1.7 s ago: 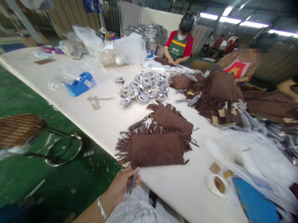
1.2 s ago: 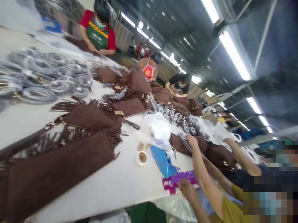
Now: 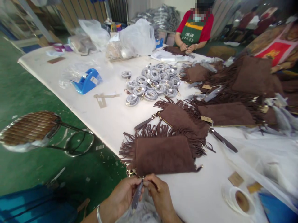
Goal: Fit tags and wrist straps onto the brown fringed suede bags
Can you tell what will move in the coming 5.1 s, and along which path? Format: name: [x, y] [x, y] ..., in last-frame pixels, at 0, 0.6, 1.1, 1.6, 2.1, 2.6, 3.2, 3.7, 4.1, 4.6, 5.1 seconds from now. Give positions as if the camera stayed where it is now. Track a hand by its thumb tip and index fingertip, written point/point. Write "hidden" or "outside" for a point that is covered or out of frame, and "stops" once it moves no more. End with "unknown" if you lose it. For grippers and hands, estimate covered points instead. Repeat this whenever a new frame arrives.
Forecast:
gray plastic-wrapped pull tab: [137, 195] [137, 196] [138, 197] [139, 196] [139, 196] [139, 195] [140, 197] [141, 200] [142, 201] [142, 202] [140, 201]
left hand: [142, 181]/[142, 182] [142, 183]/[141, 185] [144, 181]/[143, 186] [142, 184]/[141, 183] [142, 184]/[141, 183] [143, 183]/[142, 182] [144, 184]/[146, 185] [143, 186]/[147, 187] [143, 188]/[148, 189] [143, 188]/[146, 191] [141, 186]/[141, 186]
right hand: [147, 183]/[144, 186] [147, 183]/[146, 182] [148, 182]/[147, 179] [151, 184]/[147, 180] [150, 182]/[147, 183] [151, 183]/[148, 182] [152, 185]/[149, 185] [151, 184]/[148, 188] [149, 187]/[146, 191] [147, 187]/[144, 190] [143, 195]/[141, 187]

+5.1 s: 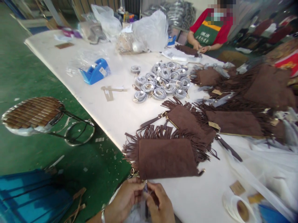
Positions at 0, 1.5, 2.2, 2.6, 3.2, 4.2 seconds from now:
brown fringed suede bag: [167, 158] [168, 161] [167, 162] [168, 163] [166, 163] [177, 154]
gray plastic-wrapped pull tab: [144, 199] [144, 204] [144, 210] [144, 208] [146, 202] [158, 186]
left hand: [145, 185]/[145, 185] [145, 191]/[146, 192] [141, 201]/[147, 195] [141, 200]/[144, 192] [128, 185]/[131, 174] [153, 167]/[151, 167]
right hand: [148, 194]/[145, 186] [148, 191]/[146, 190] [147, 198]/[143, 192] [146, 200]/[146, 193] [149, 193]/[146, 197] [156, 189]/[160, 188]

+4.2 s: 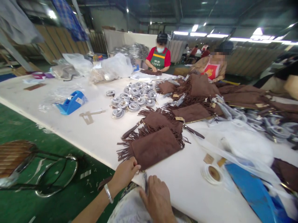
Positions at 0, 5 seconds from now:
brown fringed suede bag: [155, 147] [149, 142]
left hand: [138, 166]/[136, 167] [182, 160]/[183, 142]
right hand: [144, 185]/[149, 183] [248, 165]/[244, 171]

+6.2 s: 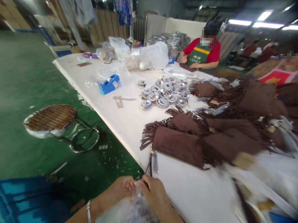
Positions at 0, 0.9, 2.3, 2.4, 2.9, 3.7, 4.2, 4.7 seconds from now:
brown fringed suede bag: [177, 146] [177, 146] [172, 144] [172, 144] [171, 143] [171, 143] [170, 146] [171, 147]
translucent white wrapping sleeve: [136, 191] [127, 194] [116, 188] [116, 189] [115, 194] [124, 189] [114, 190] [124, 182]
left hand: [137, 194]/[132, 191] [115, 202]/[111, 208] [118, 182]/[119, 187] [118, 183]/[118, 189] [119, 187]/[119, 192] [127, 183]/[130, 181] [120, 180]/[119, 187] [128, 173]/[128, 177]
right hand: [140, 182]/[143, 189] [148, 184]/[147, 188] [136, 175]/[135, 179] [135, 174]/[134, 176] [132, 171]/[133, 174] [133, 172]/[136, 179] [140, 169]/[139, 164] [144, 168]/[141, 159]

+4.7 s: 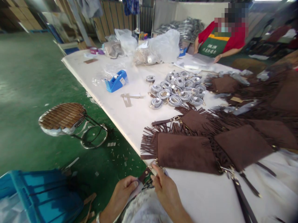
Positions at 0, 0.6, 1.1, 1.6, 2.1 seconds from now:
translucent white wrapping sleeve: [135, 191] [142, 190] [147, 186] stops
left hand: [139, 181]/[139, 185] [147, 175]/[149, 182] [149, 170]/[151, 175] [153, 175]/[154, 176] [153, 176]/[153, 185]
right hand: [156, 177]/[153, 165] [158, 177]/[152, 175] [157, 180]/[153, 176] [158, 178]/[154, 180] [162, 172]/[159, 173]

